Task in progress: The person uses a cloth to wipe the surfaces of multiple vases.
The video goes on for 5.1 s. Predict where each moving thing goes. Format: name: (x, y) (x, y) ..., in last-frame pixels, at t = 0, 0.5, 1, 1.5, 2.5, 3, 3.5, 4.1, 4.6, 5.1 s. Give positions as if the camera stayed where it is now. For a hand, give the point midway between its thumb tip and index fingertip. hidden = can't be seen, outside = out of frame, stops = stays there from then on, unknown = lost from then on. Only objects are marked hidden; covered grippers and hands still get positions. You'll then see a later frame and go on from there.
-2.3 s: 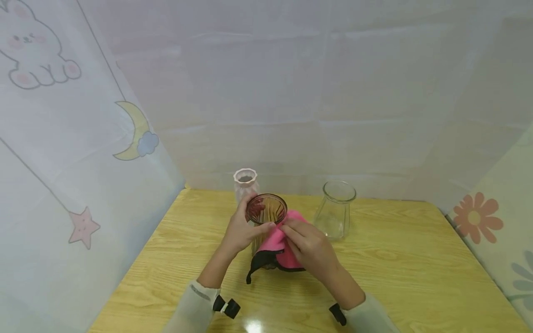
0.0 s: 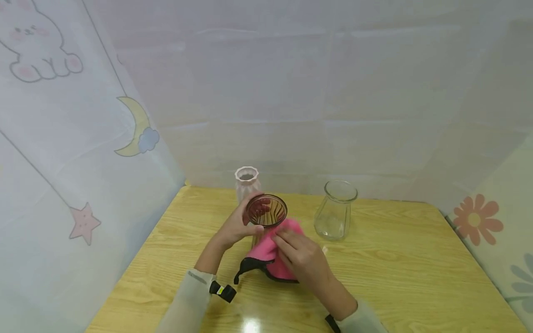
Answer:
pink cloth with black edge: (274, 252) (274, 264) (277, 256) (278, 248) (276, 267) (276, 269) (278, 249) (276, 252) (277, 266) (278, 270)
right hand: (279, 243) (279, 255) (284, 250) (282, 236) (280, 257) (280, 261) (285, 240) (282, 244) (282, 257) (283, 260)

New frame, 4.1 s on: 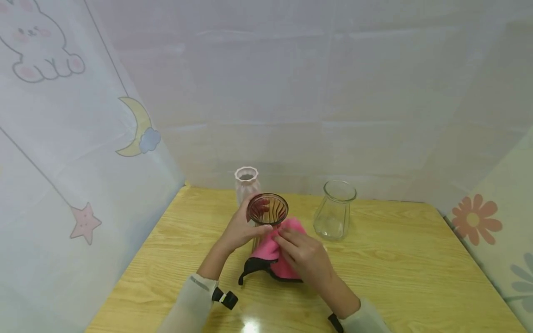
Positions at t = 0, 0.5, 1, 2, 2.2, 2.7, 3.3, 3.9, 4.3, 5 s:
pink cloth with black edge: (276, 252) (276, 265) (277, 270) (276, 251) (276, 256) (275, 269) (277, 257) (277, 247) (275, 250) (276, 266)
right hand: (281, 243) (282, 256) (282, 259) (280, 241) (281, 249) (282, 258) (287, 246) (285, 235) (281, 239) (281, 256)

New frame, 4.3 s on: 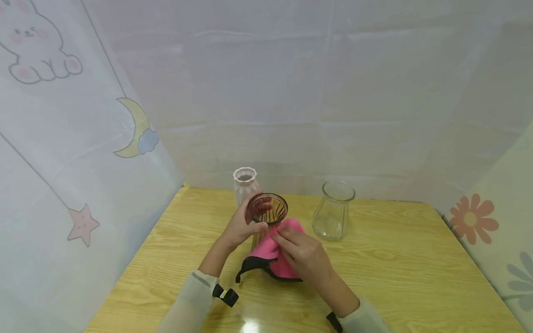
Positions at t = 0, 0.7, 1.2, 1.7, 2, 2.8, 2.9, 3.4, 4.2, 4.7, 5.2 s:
pink cloth with black edge: (274, 252) (275, 267) (276, 254) (276, 247) (275, 249) (274, 268) (274, 270) (276, 258) (274, 251) (273, 259) (273, 268)
right hand: (280, 240) (280, 257) (286, 245) (284, 234) (282, 238) (280, 259) (279, 260) (284, 250) (280, 240) (279, 250) (279, 258)

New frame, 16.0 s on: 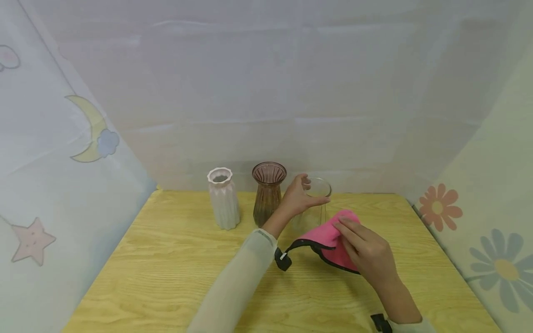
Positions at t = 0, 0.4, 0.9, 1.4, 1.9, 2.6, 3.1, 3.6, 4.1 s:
pink cloth with black edge: (331, 242) (327, 244) (316, 247) (292, 253) (270, 255) (258, 257) (258, 265) (260, 272) (255, 256)
clear glass vase: (312, 205) (310, 212) (299, 222) (281, 229) (261, 232) (249, 234) (246, 235) stops
left hand: (324, 186) (322, 193) (311, 205) (291, 212) (271, 216) (257, 217) (254, 217) (250, 216) (246, 214)
right hand: (344, 230) (341, 232) (330, 236) (304, 241) (281, 242) (265, 244) (264, 253) (263, 259) (265, 249)

